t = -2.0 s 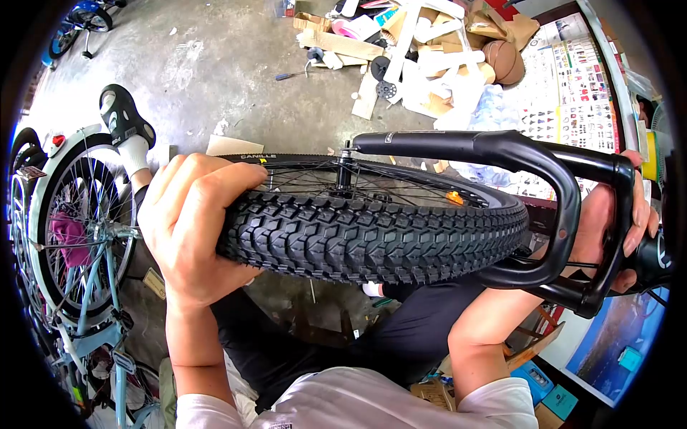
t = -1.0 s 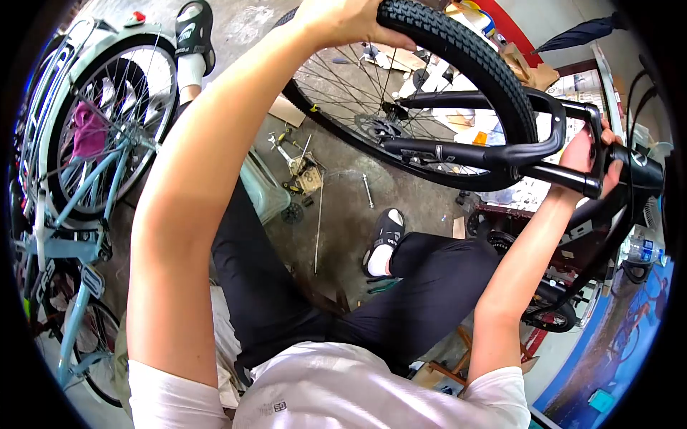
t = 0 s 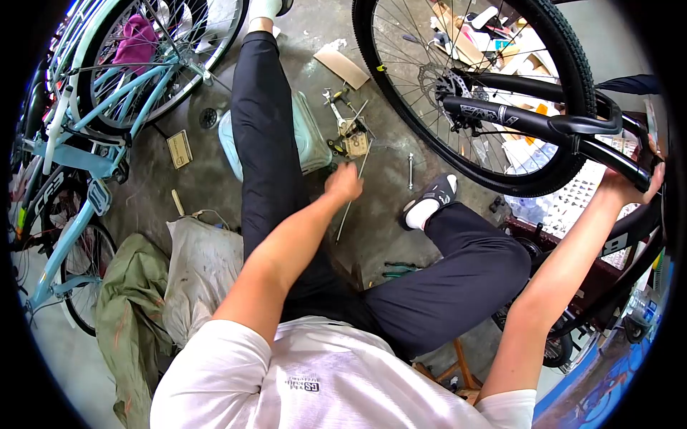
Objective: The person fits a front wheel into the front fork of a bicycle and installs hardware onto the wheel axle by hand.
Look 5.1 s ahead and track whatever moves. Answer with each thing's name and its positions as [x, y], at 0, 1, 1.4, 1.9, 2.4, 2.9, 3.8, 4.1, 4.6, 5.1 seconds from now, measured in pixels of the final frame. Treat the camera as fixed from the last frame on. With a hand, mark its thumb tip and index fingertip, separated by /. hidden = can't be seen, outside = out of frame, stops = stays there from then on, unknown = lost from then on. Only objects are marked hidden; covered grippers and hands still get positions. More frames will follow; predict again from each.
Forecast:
black mountain bike with suspension fork: [633, 220] [624, 192] [616, 221] [617, 223] [616, 209] [616, 204] [619, 196] [619, 203] [630, 211] [645, 207]
white zip tie with clear plastic scrap: [349, 204] [348, 204] [363, 197] [372, 232] stops
left hand: [360, 180]/[352, 173] [368, 156]/[363, 153] [374, 164]/[369, 166] [381, 212]/[376, 213] [362, 148]/[352, 143] [356, 122]/[348, 122] [360, 135]/[353, 133] [365, 136]/[358, 138] [429, 98]/[427, 101] [433, 95]/[434, 103]

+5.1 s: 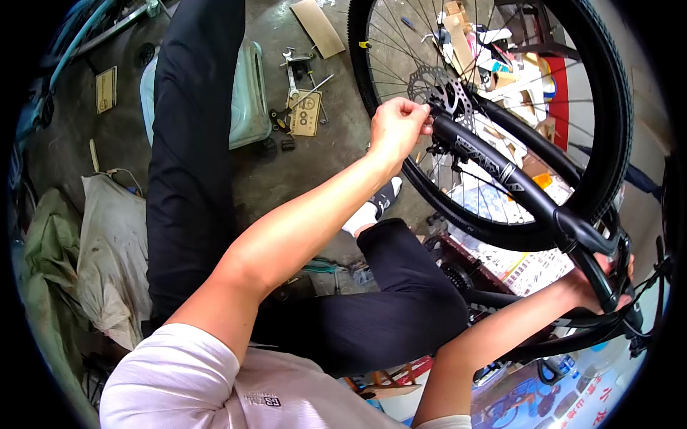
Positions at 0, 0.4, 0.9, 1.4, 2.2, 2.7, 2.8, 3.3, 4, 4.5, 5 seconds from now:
silver axle nut: hidden hidden hidden hidden hidden hidden hidden [372, 112] [429, 110] stops
left hand: [427, 108]/[423, 116] [431, 111]/[422, 107] [431, 112]/[422, 110] [426, 111]/[426, 108] [418, 128]/[406, 117] [319, 130]/[313, 123] [320, 125]/[316, 117] [369, 109]/[369, 108] [423, 112]/[422, 108] [427, 115]/[418, 114] [429, 116]/[420, 109]

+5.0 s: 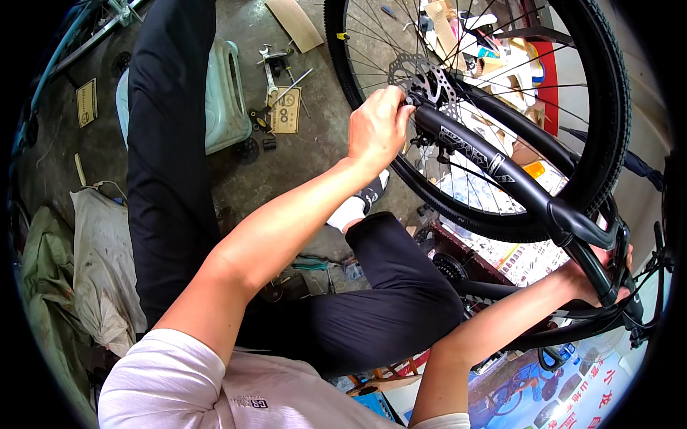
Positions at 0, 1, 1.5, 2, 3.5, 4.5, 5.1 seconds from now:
left hand: [411, 107]/[401, 100] [408, 90]/[406, 119] [408, 90]/[405, 119] [405, 112]/[397, 101] [392, 95]/[393, 98] [415, 96]/[409, 118] [413, 95]/[409, 116]

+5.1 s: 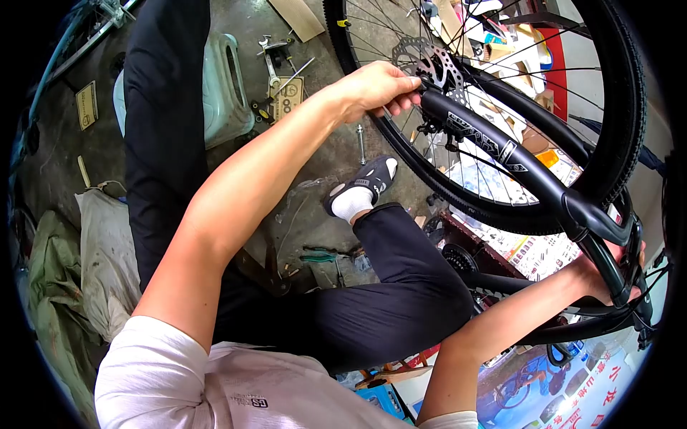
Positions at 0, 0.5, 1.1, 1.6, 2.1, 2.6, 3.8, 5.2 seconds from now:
black knobby-tire front wheel: [453, 73] [452, 72] [452, 73] [452, 77] [451, 75] [450, 75] [454, 88] [451, 114]
black mountain bike with suspension fork: [606, 307] [600, 303] [605, 308] [607, 310] [607, 311] [606, 305] [585, 293] [514, 291]
left hand: [419, 80]/[414, 102] [332, 146]/[327, 142] [286, 106]/[286, 103] [303, 113]/[302, 103] [300, 110]/[301, 106] [294, 115]/[299, 108] [318, 142]/[322, 141] [441, 338]/[442, 328]
right hand: [634, 296]/[642, 249] [634, 292]/[641, 242] [630, 293]/[639, 245] [634, 293]/[643, 246] [634, 293]/[645, 244] [634, 280]/[639, 249] [626, 303]/[637, 259] [342, 324]/[339, 319]

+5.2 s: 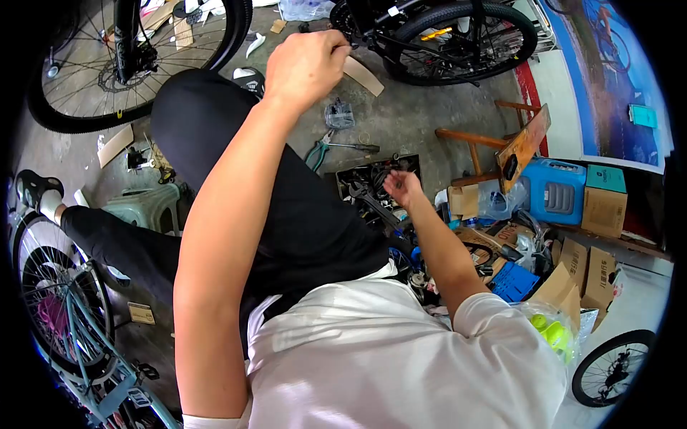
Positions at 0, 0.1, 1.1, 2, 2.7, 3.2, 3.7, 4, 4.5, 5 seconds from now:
yellow and black screwdriver: [167, 178] [167, 178] [167, 178] [167, 178] [172, 161] [186, 153] stops
thin silver metal rod tool: [151, 146] [151, 146] [151, 146] [151, 146] [146, 140] [163, 137] stops
left hand: [344, 48]/[339, 46] [338, 54]/[333, 51] [329, 58]/[324, 54] [191, 180]/[190, 182] [160, 155]/[153, 151] [155, 163]/[157, 166] [159, 163]/[159, 160] [153, 159]/[152, 154] [174, 174]/[176, 178] [190, 179]/[190, 177]
right hand: [398, 170]/[390, 170] [396, 180]/[387, 180] [392, 173]/[380, 172] [109, 122]/[104, 112] [157, 154]/[143, 149] [157, 163]/[144, 158] [157, 161]/[147, 155] [164, 161]/[154, 155] [164, 161]/[154, 153] [137, 185]/[127, 183]

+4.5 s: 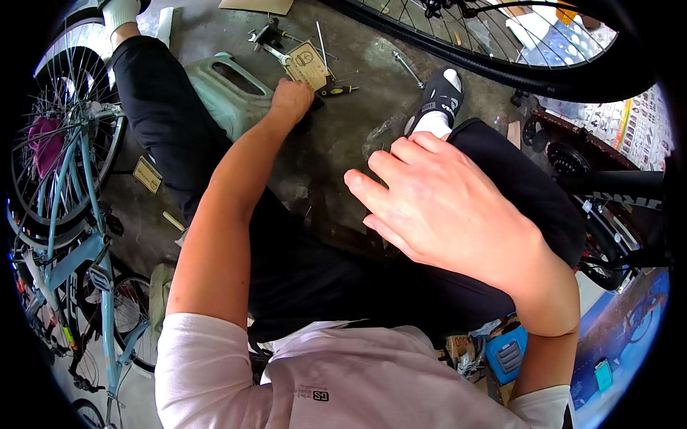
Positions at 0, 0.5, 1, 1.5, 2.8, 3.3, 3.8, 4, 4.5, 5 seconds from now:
black knobby-tire front wheel: [472, 11] [472, 11] [472, 11] [472, 11] [472, 11] outside outside outside [564, 72] [543, 59]
black mountain bike with suspension fork: [633, 193] [633, 193] [633, 193] [633, 193] [633, 193] hidden hidden [662, 232] [652, 253] [657, 254]
left hand: [303, 97]/[301, 100] [328, 137]/[327, 132] [354, 216]/[357, 207] [352, 228]/[354, 219] [289, 167]/[289, 178] [296, 159]/[294, 168] unknown
right hand: [386, 212]/[380, 184] [349, 252]/[322, 214] [401, 194]/[403, 159] [371, 168]/[370, 132] unknown

